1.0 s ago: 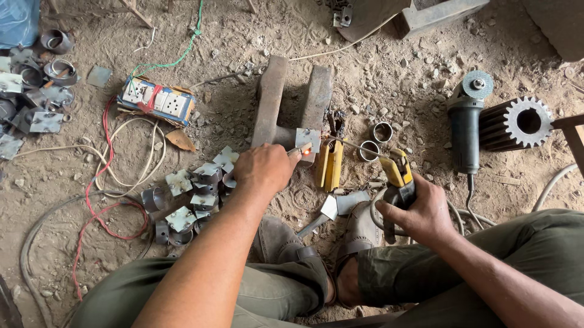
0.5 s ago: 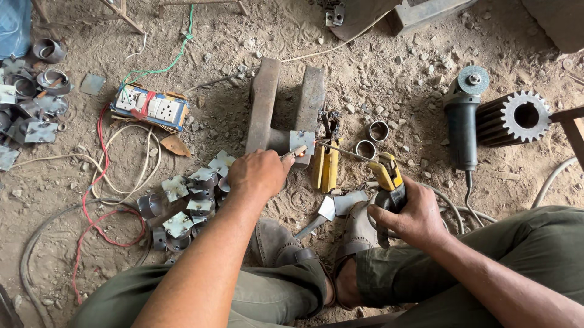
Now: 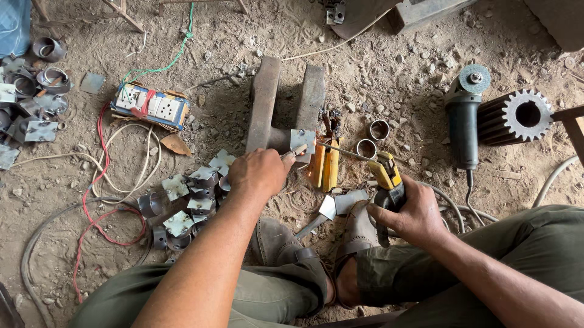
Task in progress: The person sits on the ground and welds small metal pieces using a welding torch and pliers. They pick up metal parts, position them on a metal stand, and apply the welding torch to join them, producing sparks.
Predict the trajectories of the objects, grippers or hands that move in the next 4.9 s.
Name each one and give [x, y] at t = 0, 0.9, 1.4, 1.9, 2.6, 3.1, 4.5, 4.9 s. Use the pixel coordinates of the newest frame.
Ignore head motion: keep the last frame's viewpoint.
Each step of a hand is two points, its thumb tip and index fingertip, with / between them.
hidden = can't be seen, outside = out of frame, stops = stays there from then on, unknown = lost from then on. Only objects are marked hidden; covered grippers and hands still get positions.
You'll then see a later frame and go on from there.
yellow and black welding electrode holder: [388, 181] [397, 173] [372, 175] [369, 175] [369, 176] [368, 176] [369, 176] [386, 164]
square metal plate on a pipe ring: [302, 143] [304, 142] [313, 144] stops
right hand: [368, 208]/[384, 191] [377, 200]/[392, 188] [354, 202]/[373, 183] [351, 203]/[368, 181] [351, 203]/[367, 178] [357, 204]/[370, 185] [354, 205]/[369, 183] [365, 190]/[384, 174]

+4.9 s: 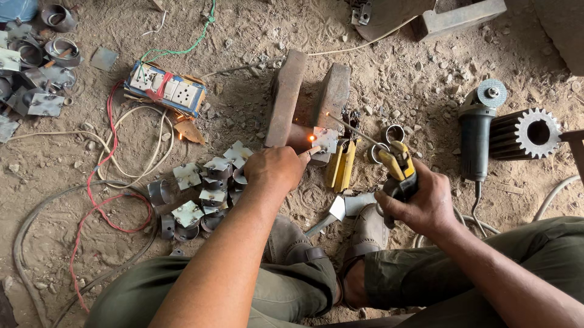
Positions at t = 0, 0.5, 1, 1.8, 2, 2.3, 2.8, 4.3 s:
yellow and black welding electrode holder: [401, 169] [411, 114] [390, 127] [402, 121] stops
square metal plate on a pipe ring: [325, 140] [323, 141] [320, 140] [318, 125] [318, 125] [318, 125] [318, 125] hidden
pliers with red-trimmed handles: hidden hidden hidden [361, 148] [353, 156] [352, 162] [344, 169] [267, 192]
left hand: [308, 157]/[285, 168] [306, 157]/[284, 167] [302, 155]/[277, 169] [297, 117]/[273, 101] [215, 119]/[194, 103] [219, 116]/[201, 101] stops
right hand: [378, 193]/[396, 179] [403, 139]/[420, 122] [395, 139]/[394, 122] [356, 154]/[348, 149] [352, 168]/[347, 164] [353, 176]/[348, 164] [349, 178]/[346, 172] [274, 201]/[270, 198]

